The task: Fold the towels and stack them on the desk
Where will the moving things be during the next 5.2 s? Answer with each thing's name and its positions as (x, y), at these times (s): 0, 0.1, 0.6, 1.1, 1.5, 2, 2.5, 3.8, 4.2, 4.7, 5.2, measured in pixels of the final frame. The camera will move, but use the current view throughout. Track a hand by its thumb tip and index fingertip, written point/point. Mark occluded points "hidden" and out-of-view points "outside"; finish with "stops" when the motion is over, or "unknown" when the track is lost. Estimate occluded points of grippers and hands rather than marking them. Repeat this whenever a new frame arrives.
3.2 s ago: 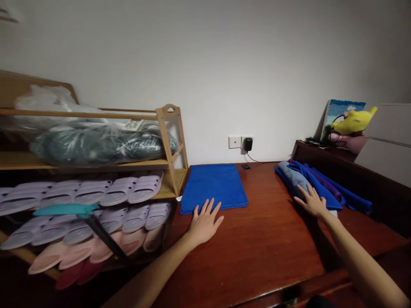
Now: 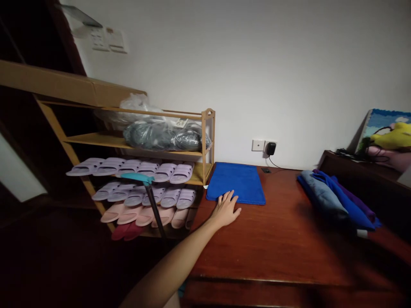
blue towel with white tag: hidden hidden (331, 223) (264, 238) (263, 238) (263, 262) (247, 249) (251, 232) (250, 233) (259, 234) (269, 234)
left hand: (239, 210)/(239, 198) (239, 209)/(239, 199) (267, 225)/(269, 209) unknown

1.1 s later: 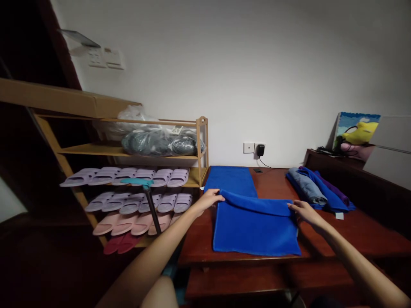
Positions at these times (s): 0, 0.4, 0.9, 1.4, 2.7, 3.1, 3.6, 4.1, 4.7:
blue towel with white tag: (256, 224) (255, 225) (255, 244) (241, 235) (245, 223) (245, 223) (253, 223) (262, 224) (263, 221)
right hand: (288, 204)/(291, 211) (278, 212)/(276, 201) (283, 232)/(284, 229) (275, 245)/(274, 229) unknown

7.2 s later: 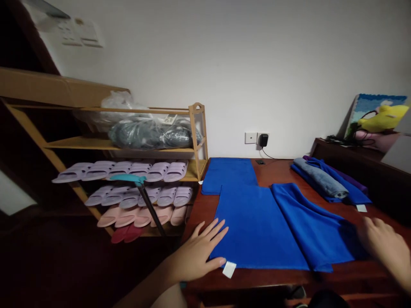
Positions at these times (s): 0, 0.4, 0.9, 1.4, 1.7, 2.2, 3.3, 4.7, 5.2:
blue towel with white tag: (283, 227) (269, 233) (263, 233) (263, 229) (266, 229) (262, 220) (267, 222) stops
left hand: (222, 262)/(231, 229) (202, 271)/(213, 236) (211, 210)/(215, 200) (211, 189)/(211, 189) (209, 189)/(209, 191) (199, 178)/(200, 180) (199, 234)/(206, 212) (213, 241)/(220, 218) (211, 242)/(217, 219)
right hand: (351, 225)/(348, 220) (306, 211)/(303, 202) (299, 198)/(298, 191) (305, 190)/(302, 189) (308, 193)/(308, 192) (312, 188)/(312, 190) (318, 192)/(316, 189) (309, 198)/(309, 189) (332, 234)/(326, 214)

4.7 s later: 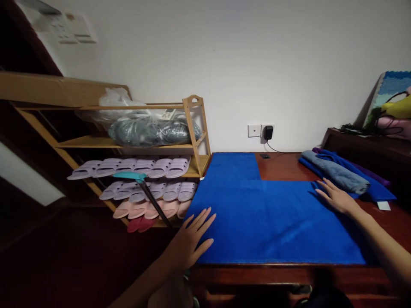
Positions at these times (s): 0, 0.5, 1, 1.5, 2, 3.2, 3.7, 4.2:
left hand: (210, 241)/(217, 217) (208, 242)/(215, 218) (203, 242)/(208, 217) (200, 224)/(197, 207) (200, 225)/(195, 208) (195, 232)/(195, 212) (258, 176)/(258, 178) unknown
right hand: (318, 195)/(318, 185) (342, 236)/(336, 213) (364, 243)/(353, 221) (323, 190)/(326, 183) (323, 188)/(327, 185) (342, 215)/(338, 201) (279, 286)/(278, 256) (278, 276)/(280, 256)

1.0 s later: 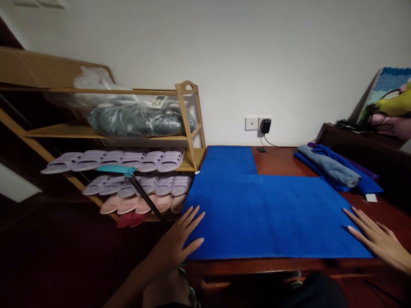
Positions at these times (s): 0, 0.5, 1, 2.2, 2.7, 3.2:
left hand: (200, 238)/(204, 213) (196, 220)/(192, 202) (196, 221)/(190, 203) (192, 228)/(190, 207) (256, 170)/(256, 172) unknown
right hand: (354, 233)/(344, 213) (317, 185)/(320, 178) (317, 182)/(320, 180) (335, 208)/(332, 195) (277, 278)/(277, 249) (276, 268)/(279, 249)

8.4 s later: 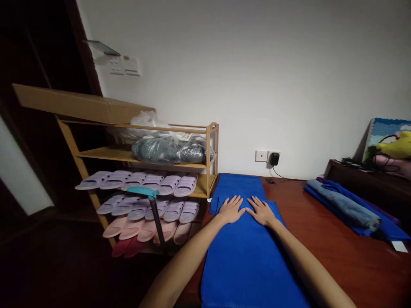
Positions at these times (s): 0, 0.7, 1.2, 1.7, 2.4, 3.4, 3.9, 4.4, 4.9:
blue towel with white tag: (250, 255) (250, 255) (252, 253) (255, 250) (258, 274) (256, 265) (261, 274) (262, 293) (264, 292)
folded blue towel: (239, 188) (239, 188) (239, 188) (239, 188) (239, 188) (246, 200) (246, 206) (247, 221) (247, 222)
left hand: (247, 208)/(245, 199) (239, 236)/(238, 215) (232, 307)/(242, 263) (219, 306)/(239, 279) outside (236, 217)/(235, 204) (235, 236)/(234, 219) (234, 267)/(235, 242) (223, 246)/(223, 241)
right hand: (246, 207)/(247, 198) (262, 235)/(261, 217) (282, 290)/(274, 252) outside/(284, 268) outside/(298, 296) (269, 219)/(269, 208) (276, 237)/(274, 221) (290, 270)/(283, 243) (300, 251)/(300, 250)

